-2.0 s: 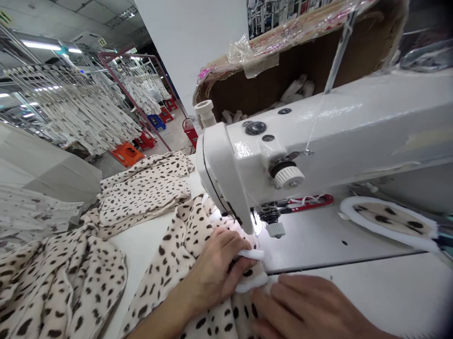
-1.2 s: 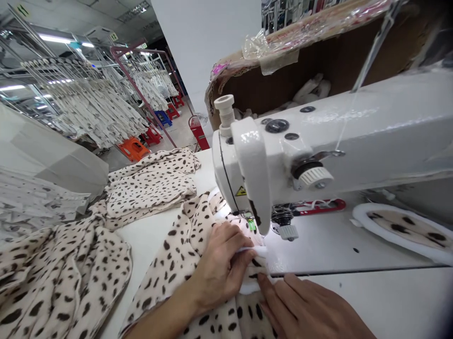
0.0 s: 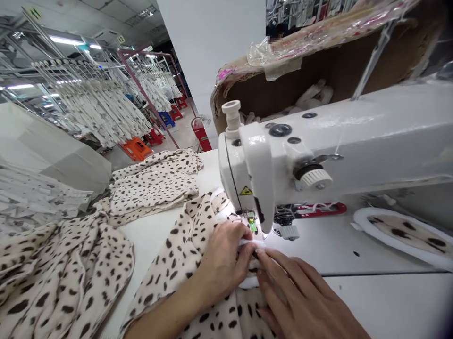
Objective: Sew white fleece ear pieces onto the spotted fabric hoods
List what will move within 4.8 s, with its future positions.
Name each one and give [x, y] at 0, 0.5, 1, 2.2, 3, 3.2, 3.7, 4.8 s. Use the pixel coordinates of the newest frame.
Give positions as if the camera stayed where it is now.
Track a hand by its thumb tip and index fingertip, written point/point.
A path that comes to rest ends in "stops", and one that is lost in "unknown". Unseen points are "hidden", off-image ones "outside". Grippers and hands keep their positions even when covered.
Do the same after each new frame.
white-edged fleece ear piece: [252, 264] [251, 254] [259, 260] [259, 262] [254, 260] [253, 254] [250, 244] [253, 259]
left hand: [252, 241]/[251, 245] [256, 273]/[267, 262] [261, 278]/[269, 267] [254, 271]/[266, 262] [253, 272]/[263, 260] [252, 266]/[260, 252] [248, 252]/[257, 242] [251, 270]/[258, 259]
right hand: [265, 291]/[255, 268] [266, 291]/[253, 272] [282, 249]/[284, 267] [263, 241]/[270, 252] [271, 288]/[258, 275] [264, 279]/[254, 262] [261, 265]/[253, 245] [272, 261]/[262, 251]

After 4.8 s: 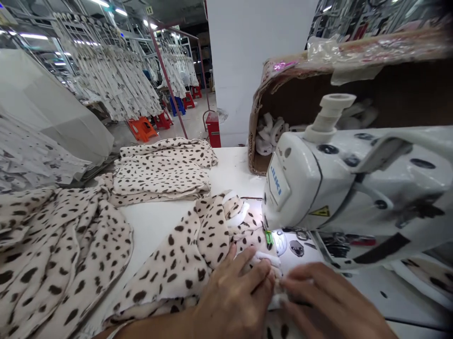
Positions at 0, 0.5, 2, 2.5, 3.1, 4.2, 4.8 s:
spotted fabric hood: [195, 254] [197, 256] [208, 256] [197, 255] [198, 253] [194, 247] [197, 245]
white-edged fleece ear piece: [273, 276] [275, 277] [282, 276] [271, 269] [270, 256] [269, 255] [266, 250]
red thread snips: [362, 242] hidden [333, 240] [303, 264] [307, 259] hidden [295, 258]
left hand: [269, 287]/[277, 276] [269, 288]/[283, 277] [276, 281]/[294, 278] [272, 278]/[283, 272] [269, 259]/[277, 260] [269, 272]/[281, 261] [270, 272]/[282, 267]
right hand: [299, 284]/[284, 269] [316, 264]/[278, 246] [368, 252]/[339, 235] [321, 276]/[319, 283] [331, 268]/[310, 258] unknown

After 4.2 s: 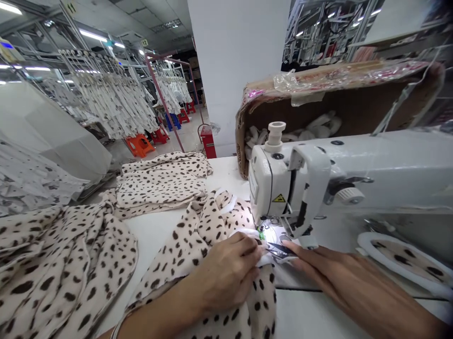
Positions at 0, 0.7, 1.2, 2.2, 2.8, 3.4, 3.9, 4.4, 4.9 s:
spotted fabric hood: [195, 247] [197, 245] [201, 247] [214, 283] [216, 288] [212, 292] [203, 317] outside [179, 313]
white-edged fleece ear piece: [259, 248] [257, 245] [255, 238] [250, 222] [250, 220] [248, 217] [249, 237] [246, 269] [237, 280]
red thread snips: hidden [281, 248] [281, 241] hidden [331, 263] stops
left hand: [260, 262]/[270, 252] [261, 262]/[271, 258] [262, 249]/[264, 247] [257, 240]/[259, 245] [253, 232]/[255, 241] [245, 232]/[256, 240] [237, 264]/[255, 265] [238, 298]/[255, 301] outside

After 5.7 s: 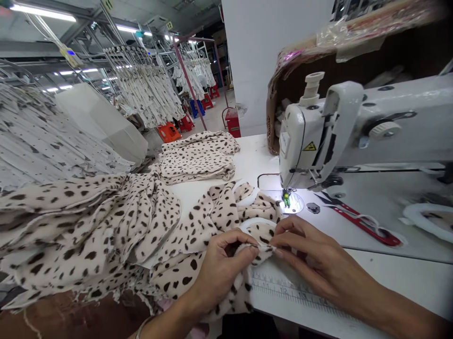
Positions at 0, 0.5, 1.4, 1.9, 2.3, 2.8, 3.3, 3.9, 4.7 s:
spotted fabric hood: [205, 240] [229, 261] [243, 279] outside outside hidden hidden hidden hidden
white-edged fleece ear piece: [258, 233] [267, 243] [310, 246] [317, 290] [316, 324] outside hidden hidden hidden
left hand: [260, 248]/[264, 251] [244, 195]/[246, 191] [228, 206]/[212, 201] [295, 318]/[327, 325] outside/[303, 322] outside unknown
right hand: [280, 248]/[271, 254] [310, 228]/[305, 232] [325, 226]/[308, 210] [339, 295]/[322, 224] [351, 293]/[313, 271] unknown

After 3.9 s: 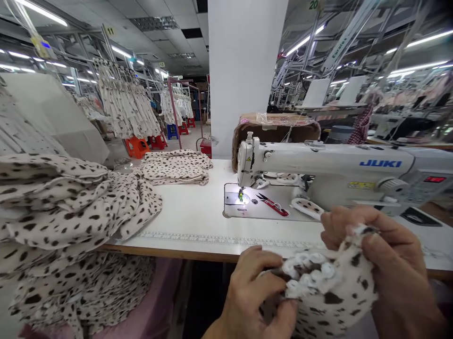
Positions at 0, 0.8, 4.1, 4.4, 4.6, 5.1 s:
spotted fabric hood: [333, 292] [303, 289] hidden hidden hidden hidden
white-edged fleece ear piece: [313, 280] [317, 299] hidden hidden hidden hidden
spotted fabric hood: [176, 166] [176, 166] [160, 145] [219, 184] [227, 199] [185, 193]
left hand: [285, 292]/[293, 298] [279, 305]/[293, 335] [160, 101]/[153, 98] [229, 159]/[226, 164] [233, 185]/[230, 183] [211, 152]/[206, 149]
right hand: [359, 227]/[345, 234] [351, 252]/[346, 249] unknown

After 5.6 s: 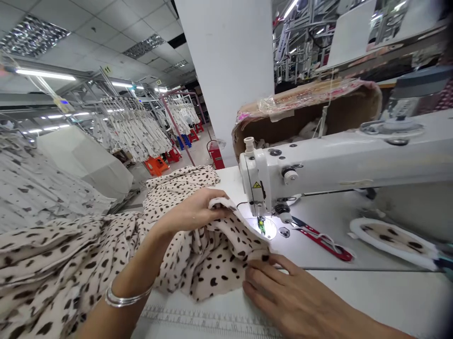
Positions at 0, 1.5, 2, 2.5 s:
spotted fabric hood: [212, 254] [233, 260] [242, 247] [220, 236]
white-edged fleece ear piece: [393, 238] [393, 238] [388, 237] [314, 274]
left hand: [232, 212]/[237, 213] [249, 243]/[256, 217] [241, 214]/[246, 217] [279, 254]/[278, 233]

